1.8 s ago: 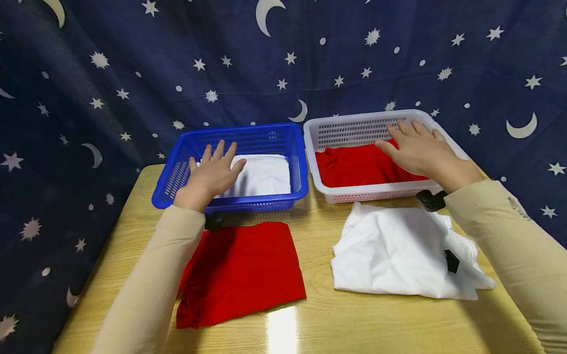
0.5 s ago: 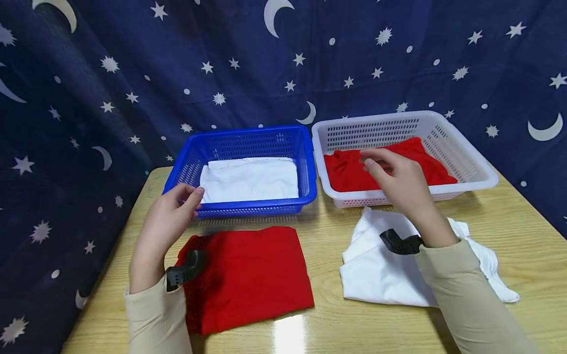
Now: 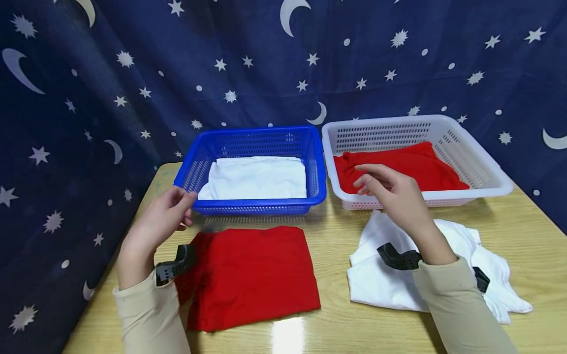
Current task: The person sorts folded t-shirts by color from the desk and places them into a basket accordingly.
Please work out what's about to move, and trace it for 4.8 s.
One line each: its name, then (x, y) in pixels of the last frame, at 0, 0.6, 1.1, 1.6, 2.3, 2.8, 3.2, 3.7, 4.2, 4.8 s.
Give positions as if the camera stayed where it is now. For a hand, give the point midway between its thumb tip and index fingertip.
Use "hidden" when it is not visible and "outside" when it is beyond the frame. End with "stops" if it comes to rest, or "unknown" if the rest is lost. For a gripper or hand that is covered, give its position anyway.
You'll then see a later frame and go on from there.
red folded t-shirt: (253, 276) (253, 276) (253, 276) (255, 270) (286, 259) (320, 217) (346, 173) (368, 148) (389, 148) (396, 161)
left hand: (192, 199) (193, 225) (209, 227) (226, 227) (259, 231) (275, 199) (282, 160) (304, 135) (341, 136) (360, 147)
right hand: (361, 174) (312, 219) (294, 250) (282, 254) (309, 229) (360, 181) (405, 145) (429, 131) (441, 132) (441, 141)

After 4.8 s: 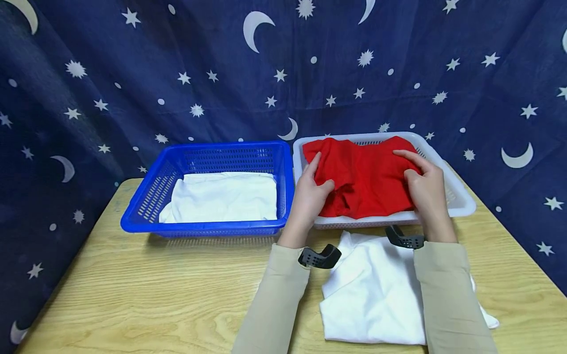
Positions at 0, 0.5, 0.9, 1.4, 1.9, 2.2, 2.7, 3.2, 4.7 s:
white folded t-shirt with black tag: (397, 289) (397, 289) (397, 289) (397, 289) (397, 289) (397, 289) (397, 289) (397, 289) (362, 289)
left hand: (328, 164) (329, 162) (338, 166) (342, 172) (353, 180) (359, 196) (345, 246) (324, 262) (332, 269)
right hand: (407, 158) (402, 161) (401, 166) (403, 163) (418, 153) (427, 154) (439, 209) (445, 246) (403, 252)

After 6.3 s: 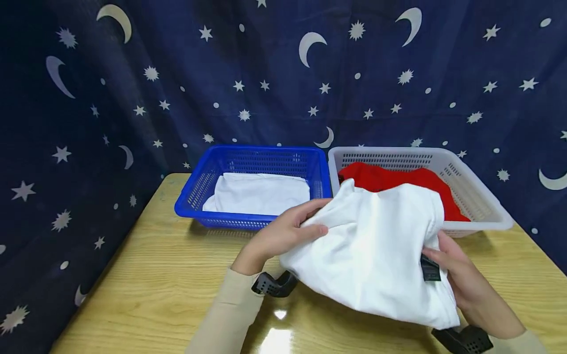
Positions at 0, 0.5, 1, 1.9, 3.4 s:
white folded t-shirt with black tag: (374, 251) (325, 202) (296, 179) (266, 171) (259, 187)
left hand: (335, 216) (283, 177) (244, 162) (216, 168) (221, 185)
right hand: (422, 238) (389, 199) (355, 180) (316, 163) (288, 183)

